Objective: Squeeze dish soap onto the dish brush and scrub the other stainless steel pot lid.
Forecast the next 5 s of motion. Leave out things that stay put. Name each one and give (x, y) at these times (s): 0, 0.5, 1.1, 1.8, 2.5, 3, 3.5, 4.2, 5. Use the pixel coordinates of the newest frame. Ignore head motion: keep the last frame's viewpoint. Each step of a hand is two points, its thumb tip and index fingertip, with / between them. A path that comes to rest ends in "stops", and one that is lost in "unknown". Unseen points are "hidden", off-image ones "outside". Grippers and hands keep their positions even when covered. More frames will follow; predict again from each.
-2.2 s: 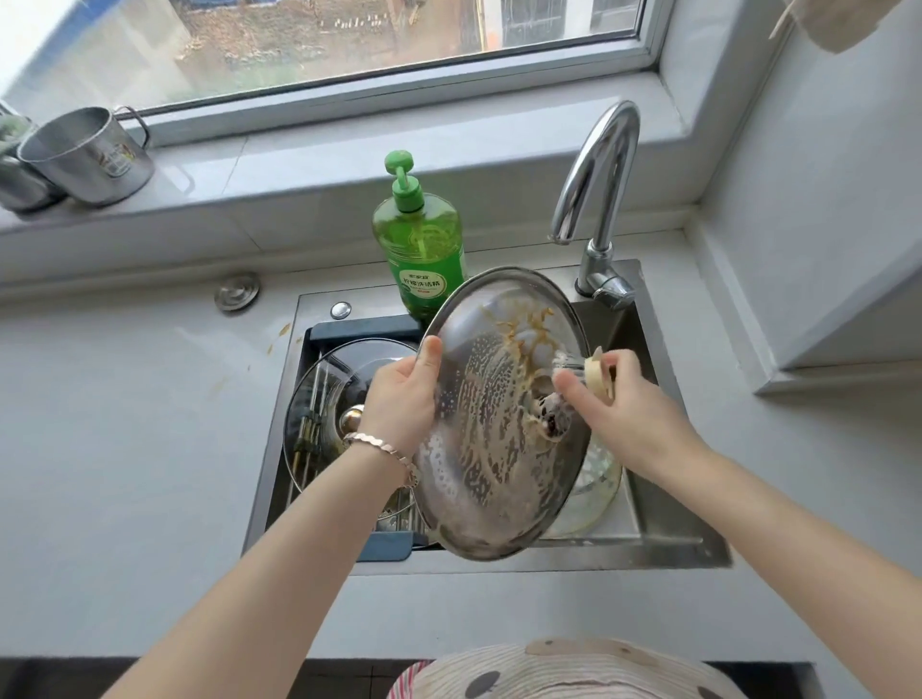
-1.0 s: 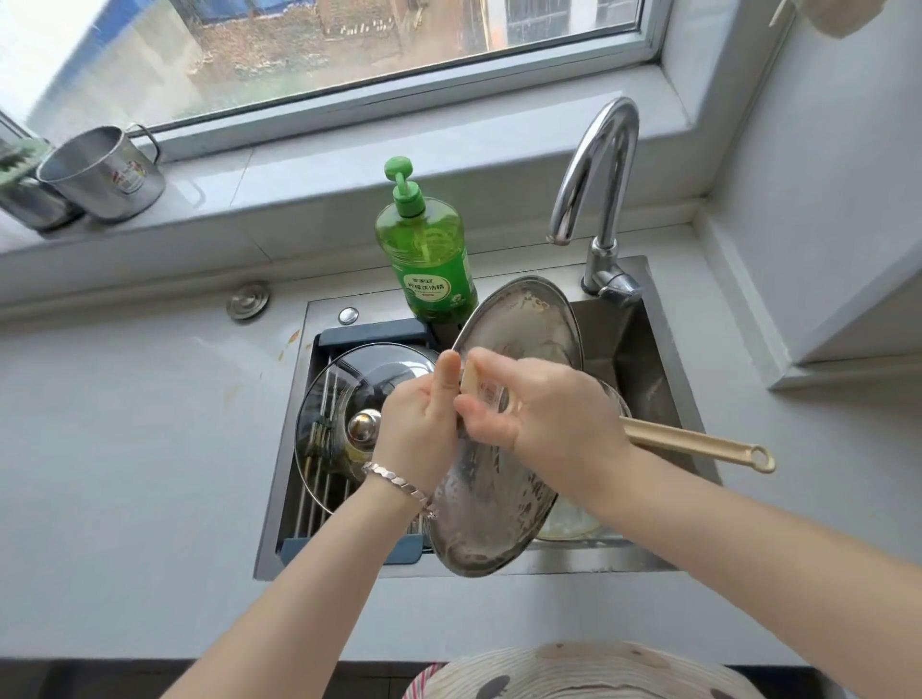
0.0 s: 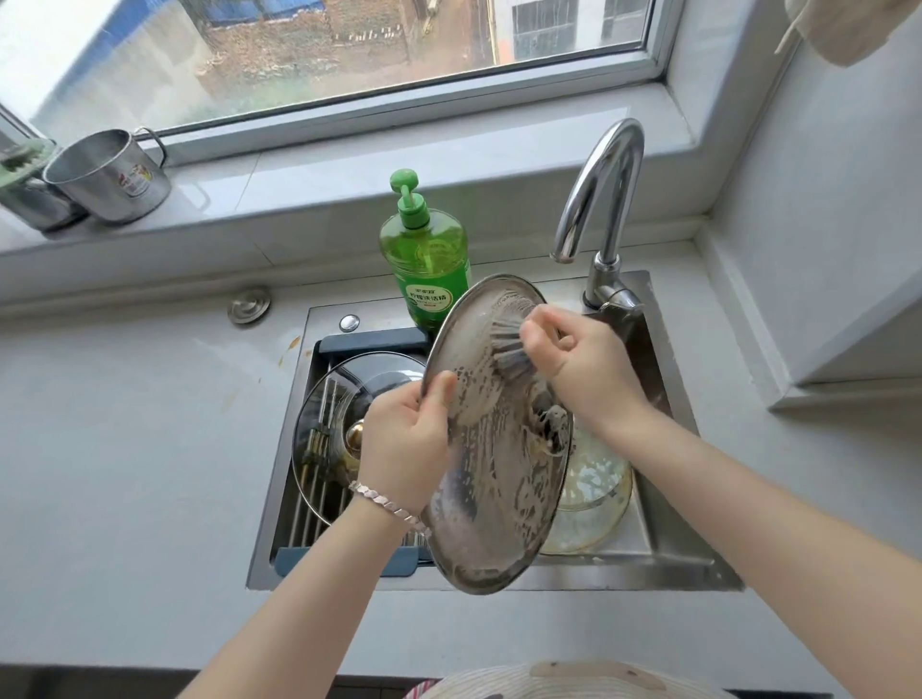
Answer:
stainless steel pot lid: (498, 432) (500, 431) (503, 426) (513, 453) (507, 451) (510, 453) (520, 469) (510, 443) (485, 407)
long-handled dish brush: (516, 346) (549, 359) (581, 380) (571, 385) (540, 366) (495, 370) (496, 372) (554, 319) (563, 354)
left hand: (445, 369)/(438, 432) (440, 354)/(444, 405) (459, 375)/(464, 438) (448, 344)/(456, 383) (463, 362)/(461, 415) (520, 422)/(506, 407) (516, 439)/(505, 429) (511, 395)/(505, 408) (438, 342)/(448, 375)
right hand: (520, 328)/(525, 355) (550, 329)/(537, 336) (529, 382)/(552, 409) (537, 423)/(560, 363) (533, 347)/(543, 347) (481, 387)/(487, 361) (485, 392)/(510, 390) (546, 300)/(550, 314) (556, 351)/(555, 360)

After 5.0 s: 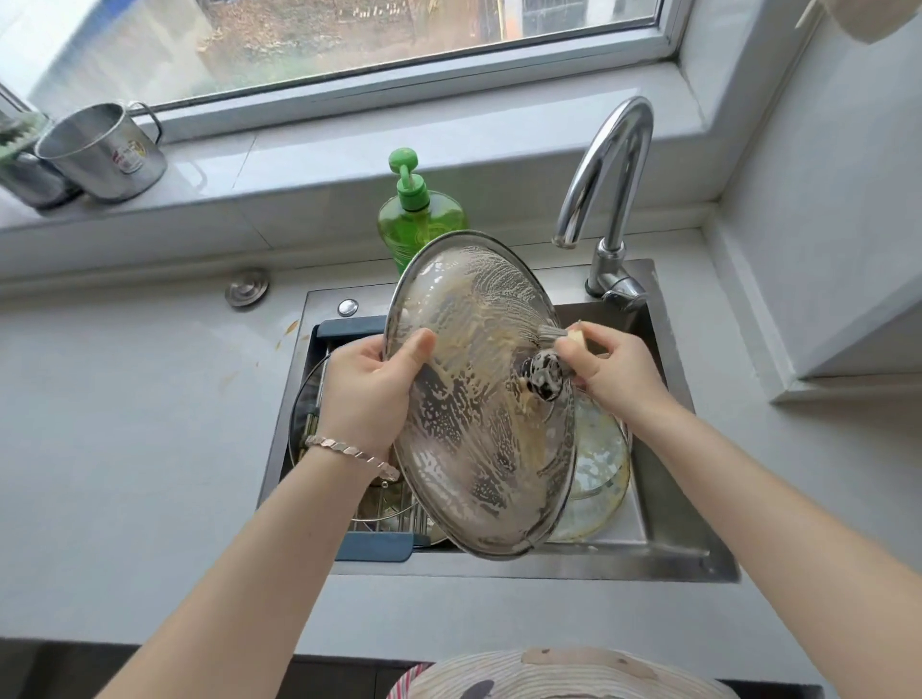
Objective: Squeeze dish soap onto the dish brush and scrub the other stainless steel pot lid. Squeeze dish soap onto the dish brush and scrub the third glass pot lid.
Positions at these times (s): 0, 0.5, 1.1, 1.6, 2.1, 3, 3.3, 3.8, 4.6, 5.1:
stainless steel pot lid: (481, 395) (502, 420) (511, 436) (513, 428) (483, 406) (538, 368) (520, 436) (491, 432) (485, 449) (485, 449)
long-handled dish brush: (563, 343) (601, 361) (552, 304) (597, 353) (548, 369) (686, 402) (668, 389) (607, 406) (455, 256) (428, 225)
left hand: (435, 328)/(444, 362) (447, 360)/(446, 378) (481, 380)/(465, 387) (482, 375)/(478, 381) (437, 356)/(429, 371) (549, 438)/(542, 433) (524, 523)/(541, 488) (519, 456)/(526, 446) (430, 146)/(432, 173) (433, 153)/(439, 184)
right hand: (556, 339)/(555, 349) (586, 343)/(591, 348) (546, 287)/(553, 305) (593, 336)/(591, 357) (553, 358)/(558, 345) (685, 380)/(682, 392) (666, 369)/(667, 379) (601, 387)/(606, 393) (470, 237)/(448, 271) (439, 215)/(410, 241)

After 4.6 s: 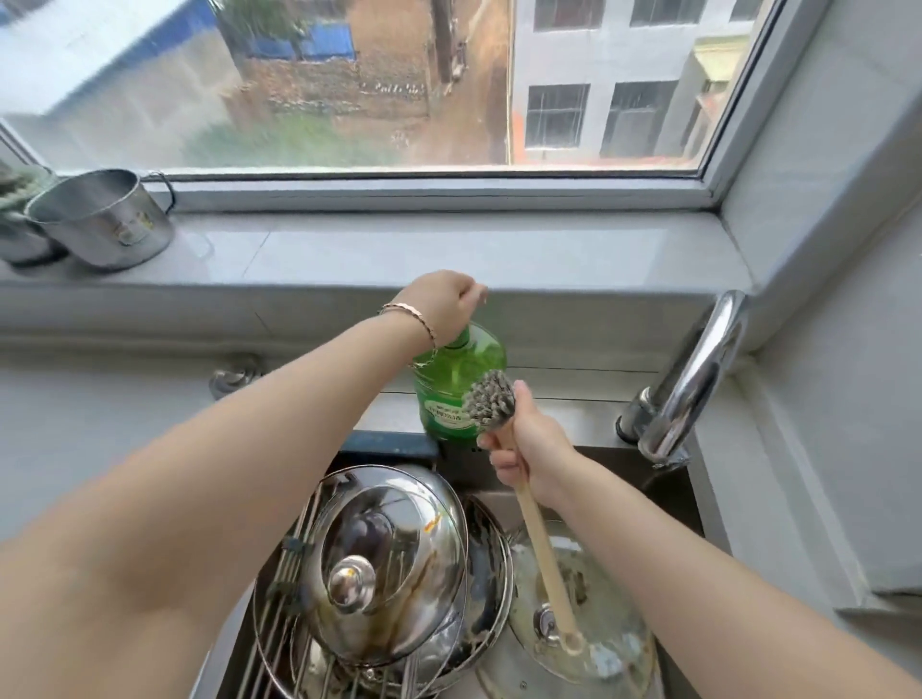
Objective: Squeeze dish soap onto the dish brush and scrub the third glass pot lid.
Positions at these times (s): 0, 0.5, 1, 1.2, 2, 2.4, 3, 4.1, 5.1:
long-handled dish brush: (493, 404) (464, 362) (457, 365) (464, 369) (554, 623) (658, 550) (702, 629) (609, 627) (617, 667)
glass pot lid with metal knob: (357, 582) (357, 582) (357, 582) (357, 582) (361, 581) (496, 577) outside (570, 687) outside
left hand: (480, 284)/(475, 305) (479, 286)/(482, 320) (472, 279)/(480, 308) (473, 279)/(478, 297) (368, 590)/(356, 561) (490, 587)/(460, 569) (608, 661)/(566, 557) (536, 593)/(573, 650) (561, 645)/outside
right hand: (512, 383)/(484, 420) (476, 351)/(442, 379) (474, 354)/(441, 384) (478, 361)/(455, 392) (566, 576)/(555, 637) (589, 578)/(606, 558) (656, 689)/(691, 671) (624, 599)/(624, 606) (612, 642)/(642, 656)

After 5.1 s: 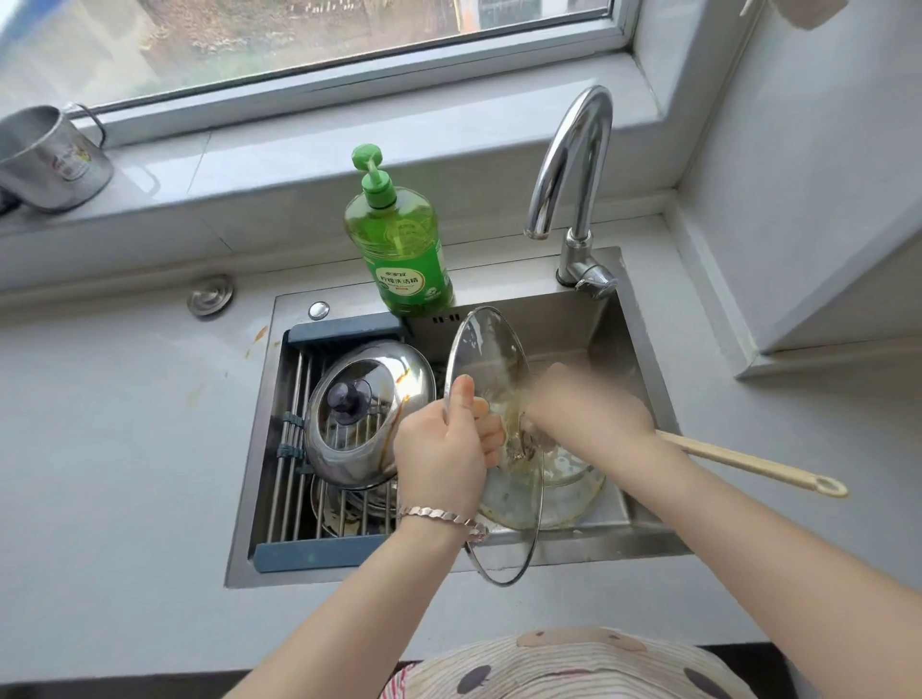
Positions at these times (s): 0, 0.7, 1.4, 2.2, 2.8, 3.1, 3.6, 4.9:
long-handled dish brush: (536, 415) (546, 419) (523, 402) (529, 311) (549, 333) (503, 371) (463, 371) (459, 385)
glass pot lid with metal knob: (497, 444) (504, 445) (477, 385) (501, 424) (505, 422) (494, 411) (505, 442) (467, 409)
left hand: (468, 374)/(496, 418) (479, 378)/(496, 416) (404, 342)/(445, 361) (466, 374)/(475, 399) (460, 362)/(474, 396) (439, 344)/(465, 376) (441, 351)/(480, 394) (387, 349)/(418, 401)
right hand: (531, 399)/(553, 404) (535, 394)/(549, 403) (530, 371)/(529, 403) (526, 289)/(522, 303) (542, 311)/(539, 322) (495, 369)/(489, 354) (450, 371)/(444, 341) (452, 382)/(451, 352)

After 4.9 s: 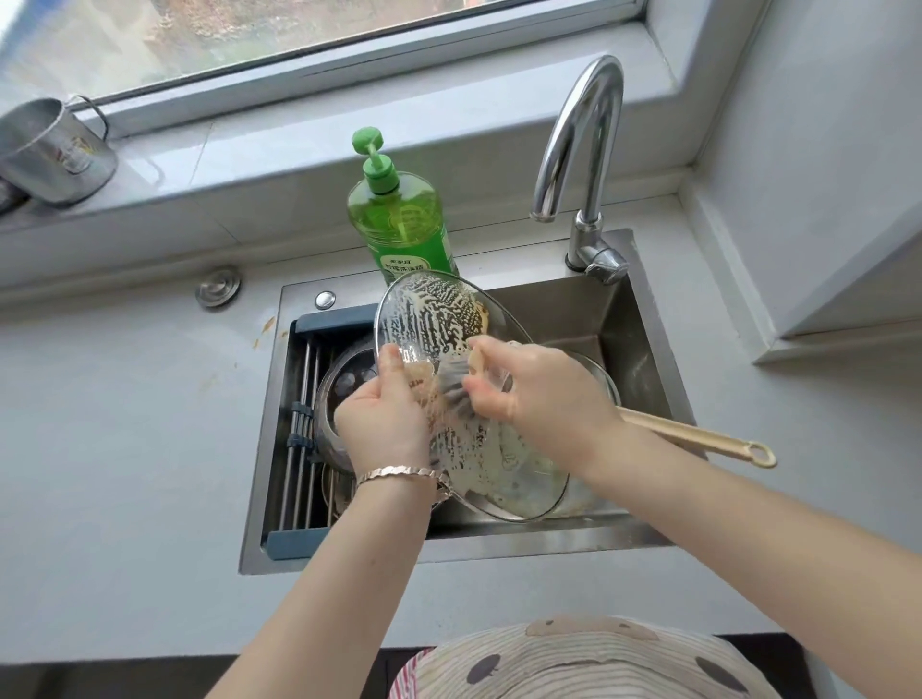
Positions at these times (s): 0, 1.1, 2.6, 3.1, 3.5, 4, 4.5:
long-handled dish brush: (464, 375) (495, 463) (591, 344) (580, 363) (566, 405) (563, 410) (518, 455)
glass pot lid with metal knob: (470, 401) (444, 379) (517, 413) (508, 391) (506, 405) (482, 387) (473, 380)
left hand: (390, 339)/(422, 391) (334, 357)/(367, 396) (452, 339)/(466, 349) (415, 368)/(473, 364) (420, 386)/(476, 382) (388, 377)/(450, 371) (382, 380)/(445, 367)
right hand: (456, 372)/(455, 341) (493, 478)/(476, 437) (536, 374)/(552, 383) (547, 360)/(584, 314) (557, 389)/(559, 367) (554, 399)/(557, 385) (513, 478)/(511, 413)

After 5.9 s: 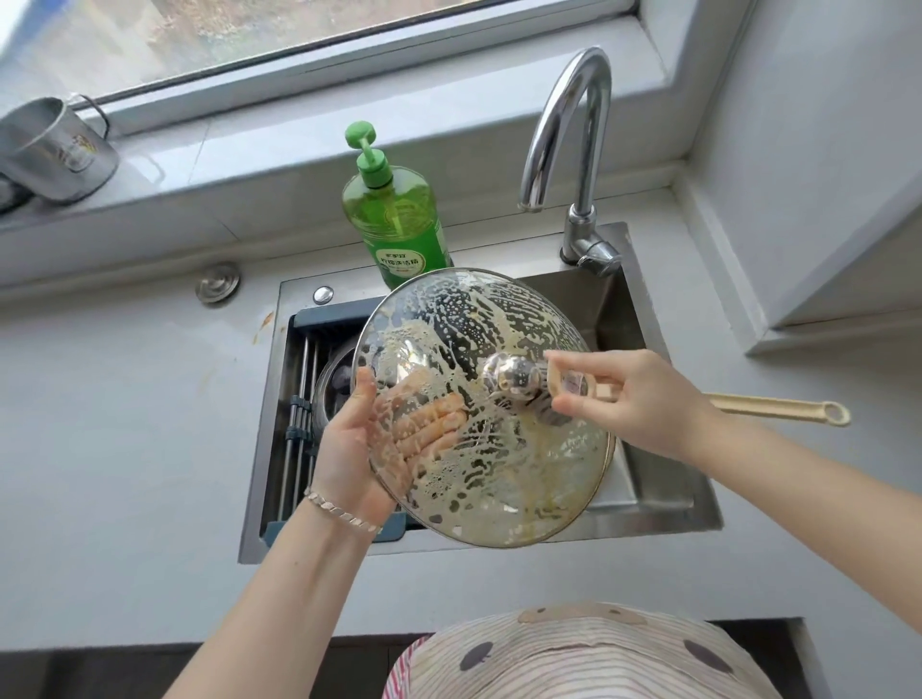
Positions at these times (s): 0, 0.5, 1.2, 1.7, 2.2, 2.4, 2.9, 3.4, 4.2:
long-handled dish brush: (550, 382) (540, 360) (572, 429) (588, 423) (680, 339) (697, 327) (700, 329) (520, 369) (559, 375)
glass pot lid with metal knob: (484, 406) (487, 427) (455, 392) (481, 380) (549, 395) (554, 362) (554, 395) (547, 407) (541, 409)
left hand: (372, 367)/(431, 382) (394, 378)/(446, 396) (380, 362)/(417, 371) (456, 364)/(466, 362) (566, 447)/(582, 428) (574, 459)/(576, 415) (465, 451)/(482, 358) (485, 475)/(496, 352) (484, 474)/(489, 349)
right hand: (558, 394)/(543, 352) (538, 358)/(526, 331) (568, 425)/(560, 410) (577, 392)/(587, 425) (630, 365)/(657, 365) (640, 375)/(674, 367) (669, 380)/(677, 375) (512, 376)/(512, 327) (553, 356)/(548, 368)

